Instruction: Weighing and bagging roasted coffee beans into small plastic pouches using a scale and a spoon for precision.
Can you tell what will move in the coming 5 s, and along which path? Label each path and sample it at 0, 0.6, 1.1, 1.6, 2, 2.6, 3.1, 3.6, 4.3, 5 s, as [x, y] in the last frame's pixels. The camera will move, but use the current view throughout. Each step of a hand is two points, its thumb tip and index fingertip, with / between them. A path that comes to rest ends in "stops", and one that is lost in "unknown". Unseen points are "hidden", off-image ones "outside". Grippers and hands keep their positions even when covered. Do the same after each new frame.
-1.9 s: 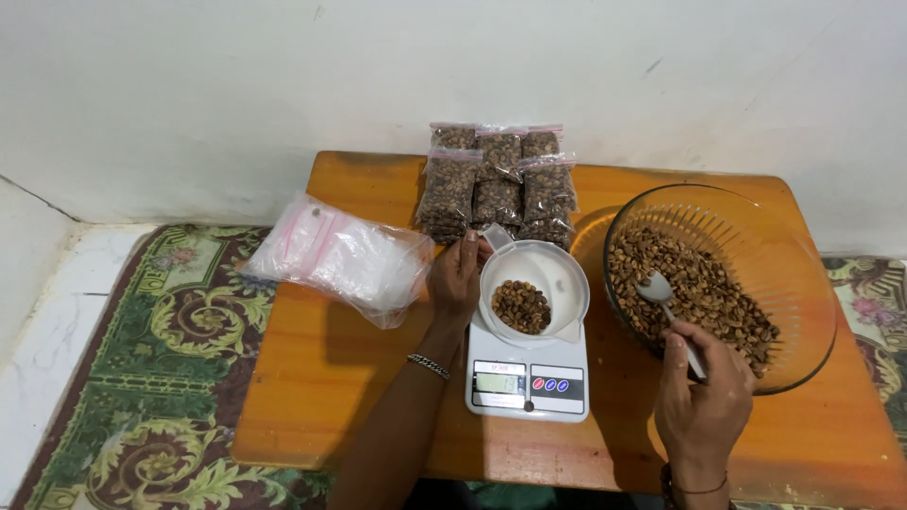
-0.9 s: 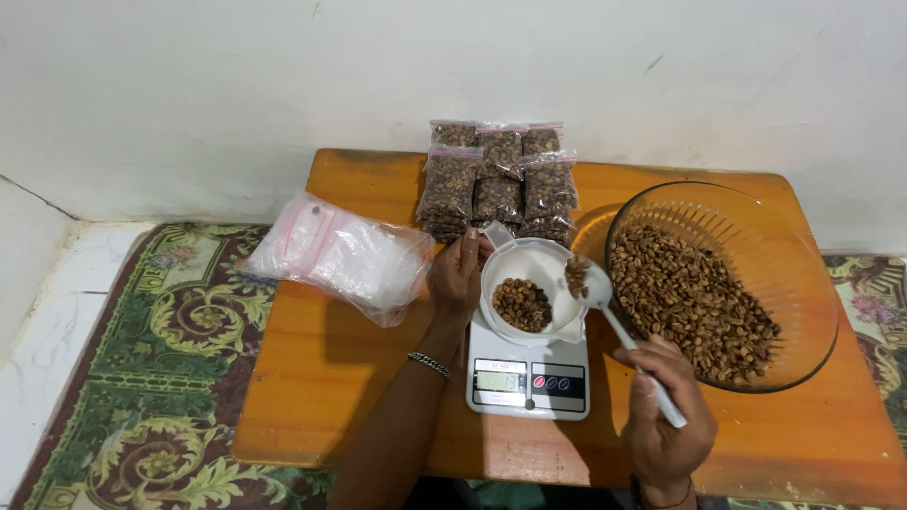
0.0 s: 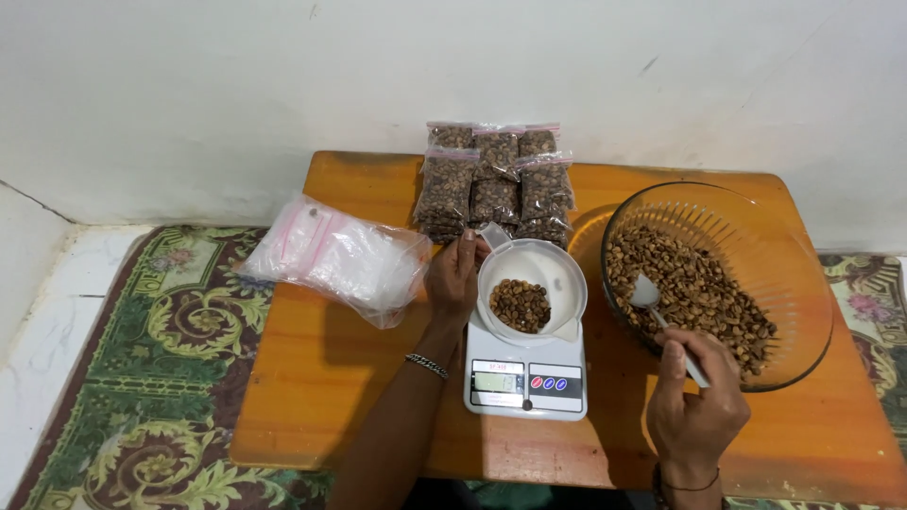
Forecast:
metal spoon: [658, 316] [649, 326] [662, 308] [665, 313] [651, 321] [677, 308] [660, 315] [644, 322] [699, 306] [678, 323]
right hand: [674, 342]/[673, 336] [694, 384]/[678, 365] [677, 350]/[678, 337] [692, 340]/[689, 330] [688, 372]/[680, 354] [698, 345]/[698, 330] [689, 345]/[684, 335] [680, 373]/[674, 355] [710, 342]/[706, 327] [710, 365]/[702, 351]

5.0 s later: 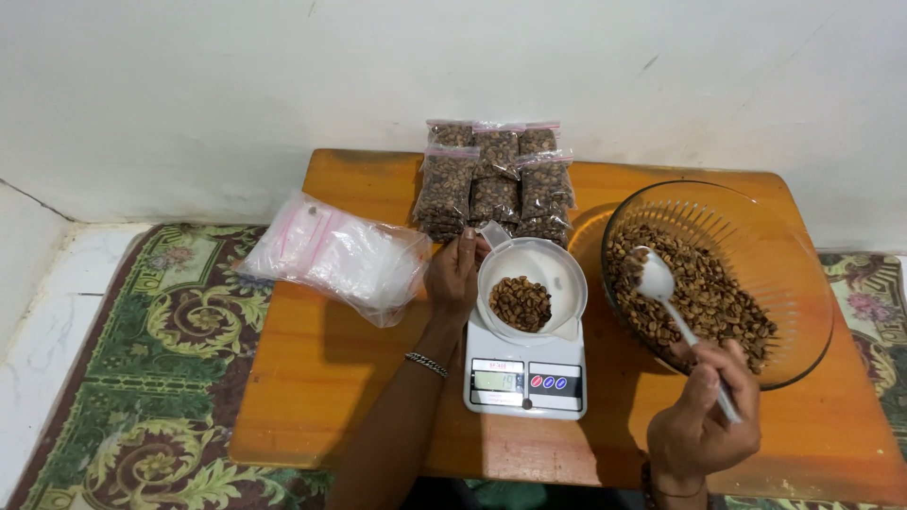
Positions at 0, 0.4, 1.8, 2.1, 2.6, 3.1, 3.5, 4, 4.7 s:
metal spoon: [677, 320] [601, 327] [610, 325] [635, 313] [662, 308] [680, 315] [616, 320] [687, 305] [679, 316]
right hand: [709, 362]/[701, 348] [618, 377]/[610, 363] [634, 371]/[626, 360] [653, 359]/[648, 350] [670, 335]/[668, 328] [724, 360]/[716, 346] [638, 377]/[632, 359] [698, 335]/[696, 320] [719, 360]/[709, 346]

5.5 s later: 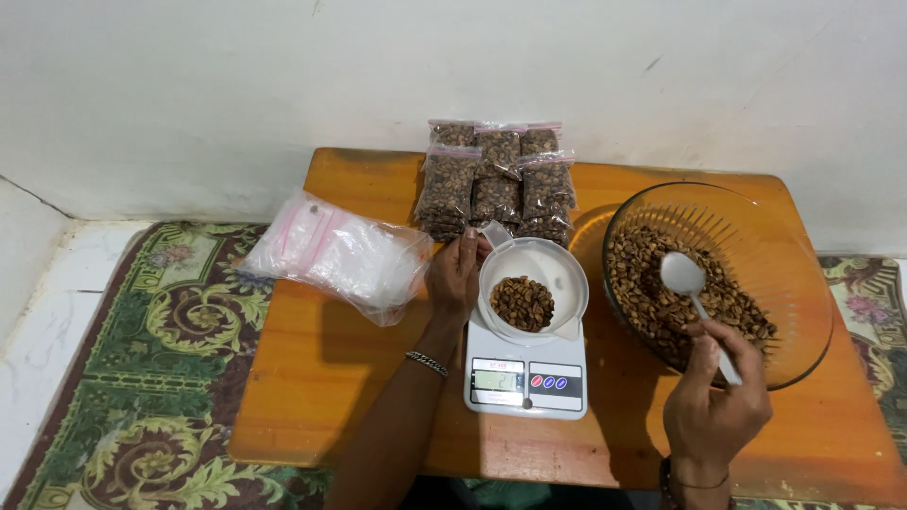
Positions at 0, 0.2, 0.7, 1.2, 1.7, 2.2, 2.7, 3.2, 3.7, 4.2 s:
metal spoon: [697, 305] [669, 311] [679, 315] [609, 324] [674, 309] [688, 313] [609, 326] [683, 309] [685, 317] [618, 326]
right hand: [711, 339]/[706, 326] [684, 337]/[680, 329] [714, 349]/[705, 338] [629, 378]/[623, 359] [677, 339]/[678, 326] [720, 350]/[712, 337] [627, 373]/[617, 361] [690, 333]/[688, 324] [715, 346]/[705, 336] [644, 376]/[634, 356]

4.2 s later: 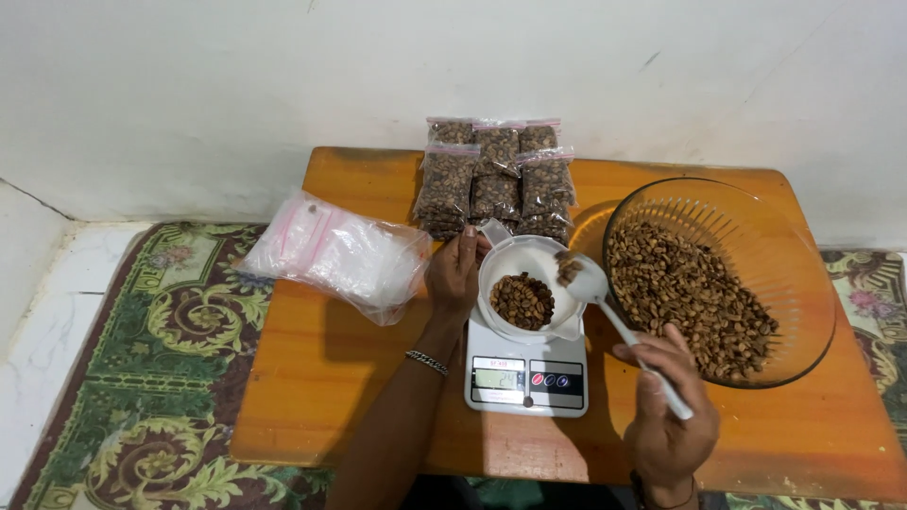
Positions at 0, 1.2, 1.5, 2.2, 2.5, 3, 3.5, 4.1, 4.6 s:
metal spoon: [616, 323] [674, 305] [621, 308] [673, 294] [693, 294] [625, 310] [655, 304] [682, 314] [636, 315]
right hand: [642, 373]/[633, 353] [718, 347]/[705, 332] [654, 350]/[641, 340] [695, 320]/[692, 305] [735, 327]/[724, 309] [650, 358]/[643, 343] [676, 333]/[672, 316] [727, 365]/[719, 347] [659, 372]/[656, 353]

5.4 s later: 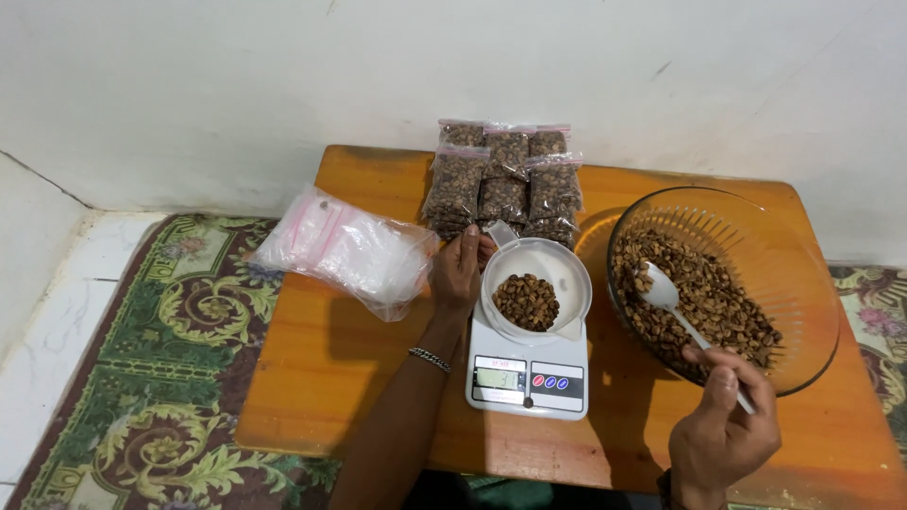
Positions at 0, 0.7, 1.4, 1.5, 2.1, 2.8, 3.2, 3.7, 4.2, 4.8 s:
metal spoon: [686, 324] [637, 325] [678, 330] [687, 329] [619, 329] [717, 332] [698, 342] [712, 324] [708, 319] [629, 328]
right hand: [727, 369]/[715, 358] [661, 381]/[654, 368] [689, 356]/[679, 356] [707, 359]/[692, 358] [644, 385]/[640, 368] [737, 334]/[723, 335] [734, 340]/[695, 345] [785, 352]/[739, 343] [793, 357]/[746, 348] [705, 388]/[668, 357]

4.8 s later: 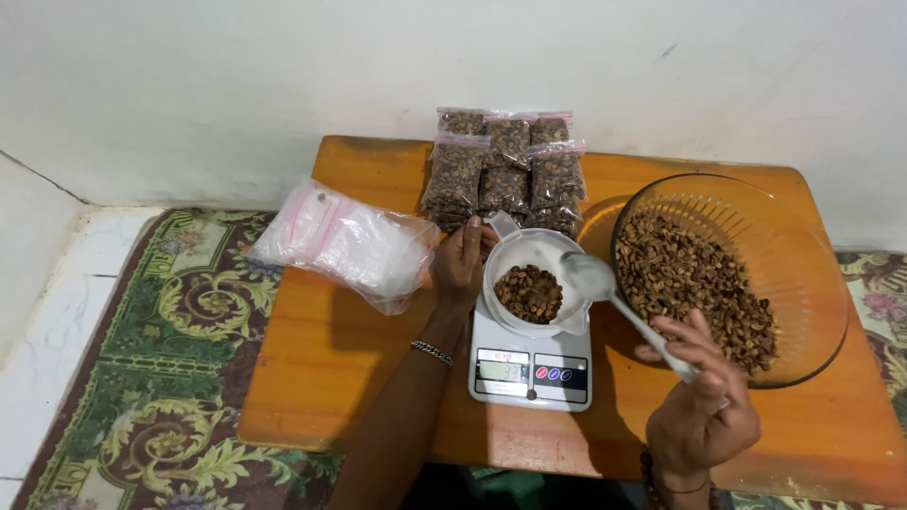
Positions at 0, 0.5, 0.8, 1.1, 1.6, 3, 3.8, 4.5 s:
metal spoon: [635, 320] [694, 311] [689, 310] [706, 319] [624, 327] [655, 323] [688, 300] [687, 318]
right hand: [713, 380]/[674, 349] [745, 341]/[718, 330] [710, 326]/[710, 320] [748, 342]/[736, 338] [656, 358]/[646, 346] [696, 376]/[671, 360] [699, 328]/[687, 328] [734, 365]/[712, 353]

